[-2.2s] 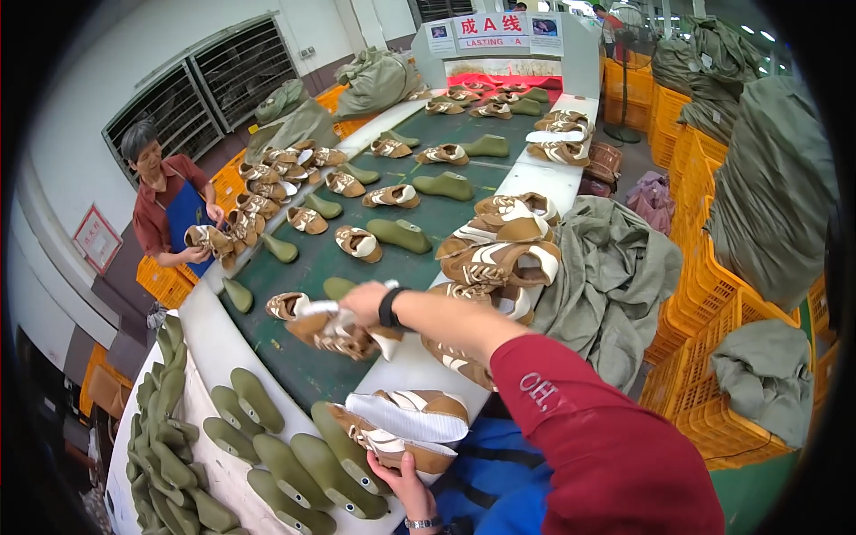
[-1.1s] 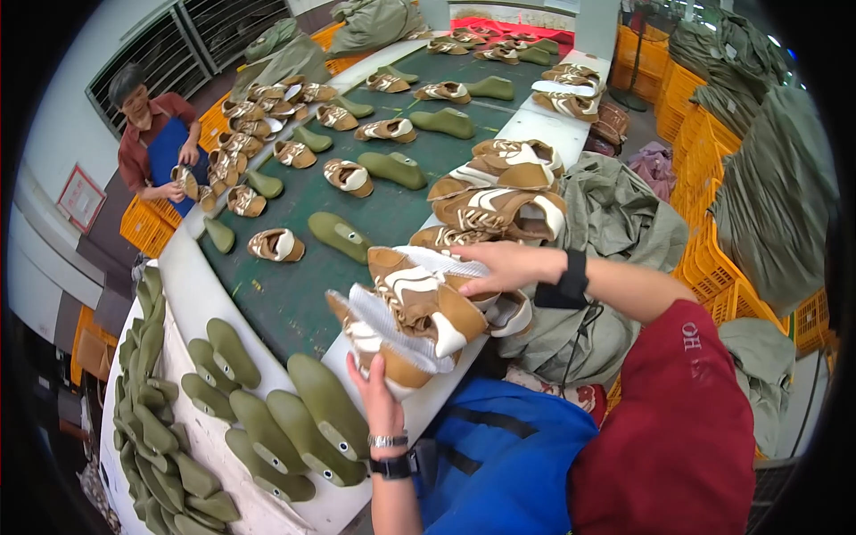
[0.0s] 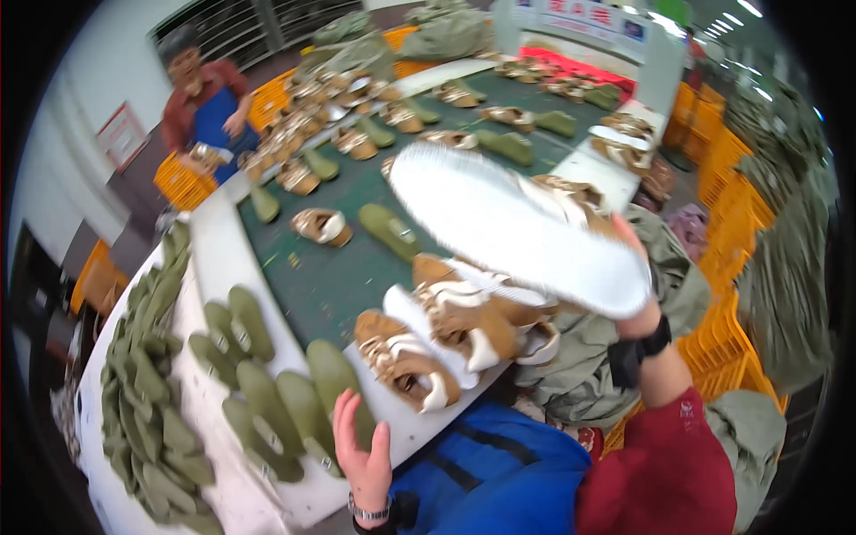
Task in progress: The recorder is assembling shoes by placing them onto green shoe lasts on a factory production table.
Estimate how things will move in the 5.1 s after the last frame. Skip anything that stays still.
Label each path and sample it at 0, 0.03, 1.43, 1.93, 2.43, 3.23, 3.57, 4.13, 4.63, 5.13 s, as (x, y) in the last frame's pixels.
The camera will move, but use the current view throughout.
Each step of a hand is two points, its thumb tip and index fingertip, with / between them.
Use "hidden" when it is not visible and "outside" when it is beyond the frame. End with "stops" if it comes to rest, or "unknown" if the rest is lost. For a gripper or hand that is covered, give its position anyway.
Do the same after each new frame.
brown and white sneaker: (522, 230) (502, 257) (295, 439) (302, 418) (315, 385) (321, 369) (318, 406) (282, 388) (282, 377) (332, 400)
brown and white sneaker: (404, 361) (404, 361) (404, 361) (404, 361) (404, 361) (404, 361) (404, 361) (404, 361) (375, 350) (379, 371)
left hand: (383, 428)/(354, 400) (379, 427)/(348, 397) (323, 502)/(285, 487) (332, 484)/(284, 471) (322, 457)/(300, 444) (363, 456)/(293, 429) (342, 460)/(287, 436) (275, 426)/(278, 404) (305, 440)/(304, 417) (324, 438)/(318, 419)
right hand: (604, 220)/(571, 229) (587, 239)/(552, 250) (383, 518)/(354, 505) (371, 518)/(349, 509) (374, 481)/(354, 460) (353, 482)/(340, 469) (367, 497)/(350, 478) (395, 457)/(381, 447) (403, 422)/(385, 392) (411, 435)/(397, 402)

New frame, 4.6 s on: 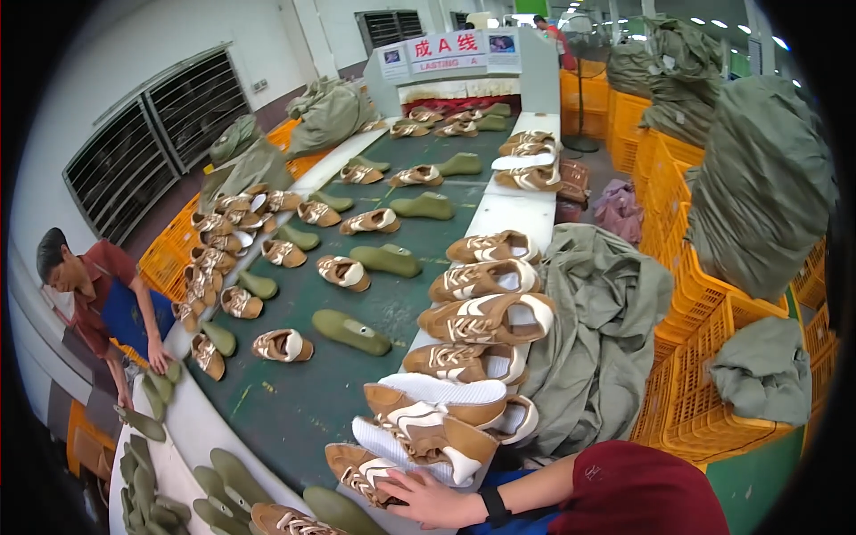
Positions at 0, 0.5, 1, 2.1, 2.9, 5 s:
brown and white sneaker: (294, 523) (336, 534) outside (363, 505) (408, 479) (398, 478)
brown and white sneaker: (368, 475) (375, 495) (377, 498) (362, 479) (363, 507) (363, 507)
green shoe last: hidden outside outside outside outside (327, 378)
left hand: outside outside outside (396, 533)/(361, 523) outside unknown
right hand: (424, 524)/(394, 507) (436, 534)/(408, 513) outside/(409, 508) outside/(413, 507) outside/(417, 511) outside/(412, 513)

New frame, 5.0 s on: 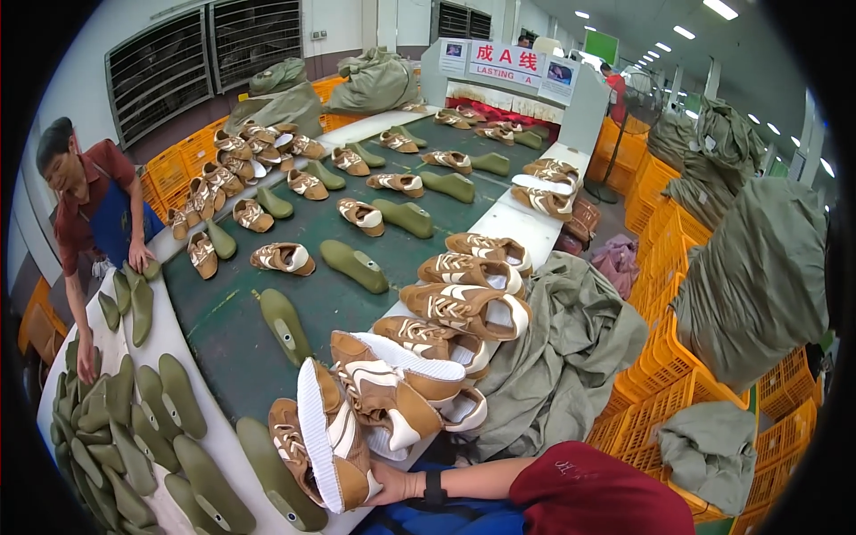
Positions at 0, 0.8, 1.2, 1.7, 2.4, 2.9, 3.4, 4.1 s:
brown and white sneaker: (334, 435) (340, 435) (340, 434) (338, 421) (243, 409) (203, 311) (249, 313) (260, 301)
brown and white sneaker: (289, 444) (289, 444) (289, 444) (289, 444) (313, 454) (306, 443) (304, 443) (302, 454)
green shoe last: (211, 481) (211, 481) (211, 481) (211, 481) (211, 481) (211, 481) (211, 481) (197, 466)
right hand: (358, 507)/(338, 473) (369, 506)/(347, 469) (370, 503)/(347, 467) (381, 501)/(354, 474) (358, 501)/(337, 477) (357, 507)/(343, 495) (358, 514)/(345, 502) (360, 503)/(346, 488)

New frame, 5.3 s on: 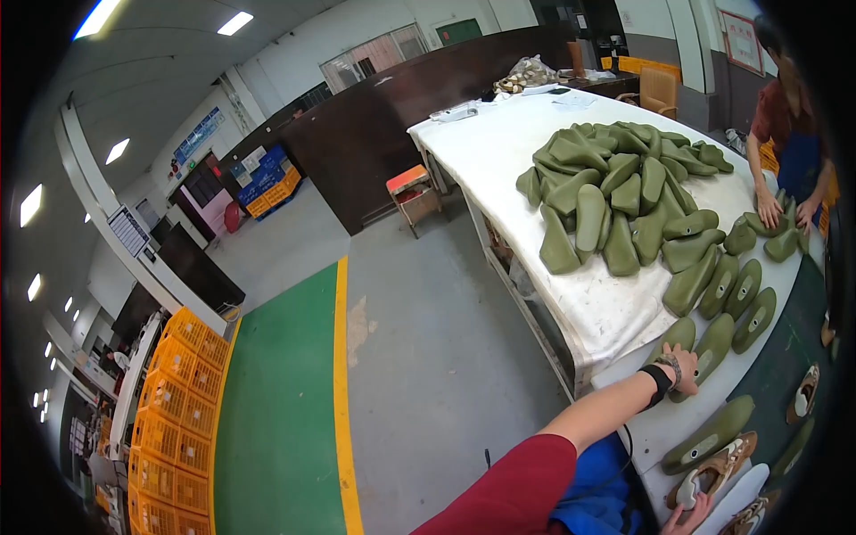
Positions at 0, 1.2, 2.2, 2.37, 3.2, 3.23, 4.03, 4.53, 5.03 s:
green shoe last: (709, 350) (695, 352) (695, 352) (695, 352) (695, 352) (698, 351) (771, 331) (768, 376) (788, 397)
right hand: (683, 502)/(698, 493) (666, 499)/(684, 492) stops

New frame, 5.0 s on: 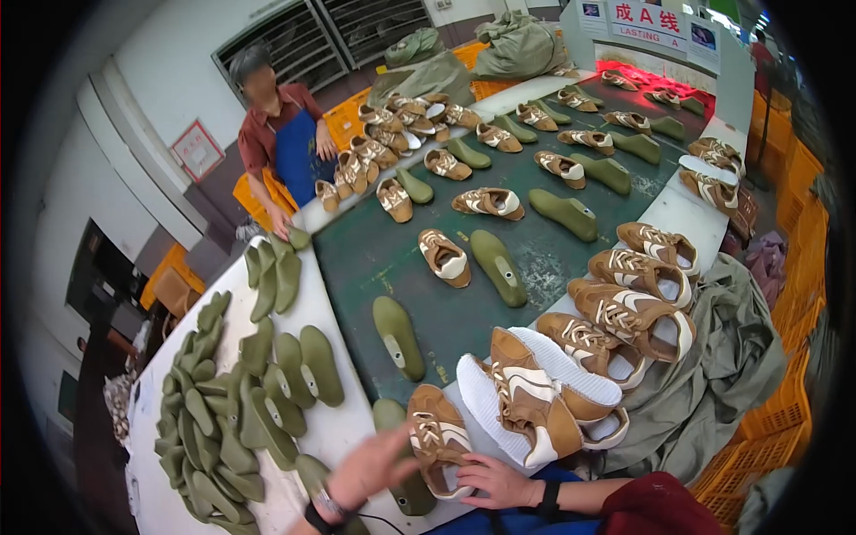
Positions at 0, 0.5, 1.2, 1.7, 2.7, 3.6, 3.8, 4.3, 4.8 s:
brown and white sneaker: (439, 439) (449, 431) (441, 427) (367, 433) (356, 314) (379, 295) stops
left hand: (421, 467)/(416, 425) (463, 498)/(448, 478) (464, 513)/(444, 490) (322, 497)/(344, 470) (359, 331)/(349, 302) unknown
right hand: (464, 499)/(462, 484) (465, 493)/(457, 473) (438, 478)/(432, 450) (477, 488)/(468, 473) (474, 489)/(470, 481) (472, 478)/(467, 470) stops

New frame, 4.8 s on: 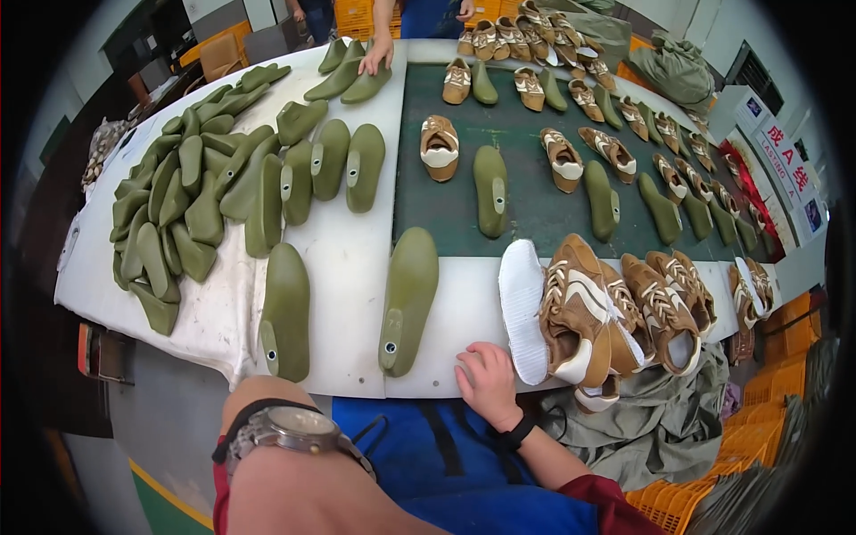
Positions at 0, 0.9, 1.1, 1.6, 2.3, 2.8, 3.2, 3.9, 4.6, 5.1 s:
green shoe last: (285, 312) (285, 312) (285, 312) (285, 307) (368, 273) (383, 274) (379, 265) stops
left hand: (511, 534)/(592, 447) outside/(634, 431) (502, 454)/(519, 429) (282, 331)/(269, 301) (403, 339)/(389, 297) (404, 330)/(395, 297) stops

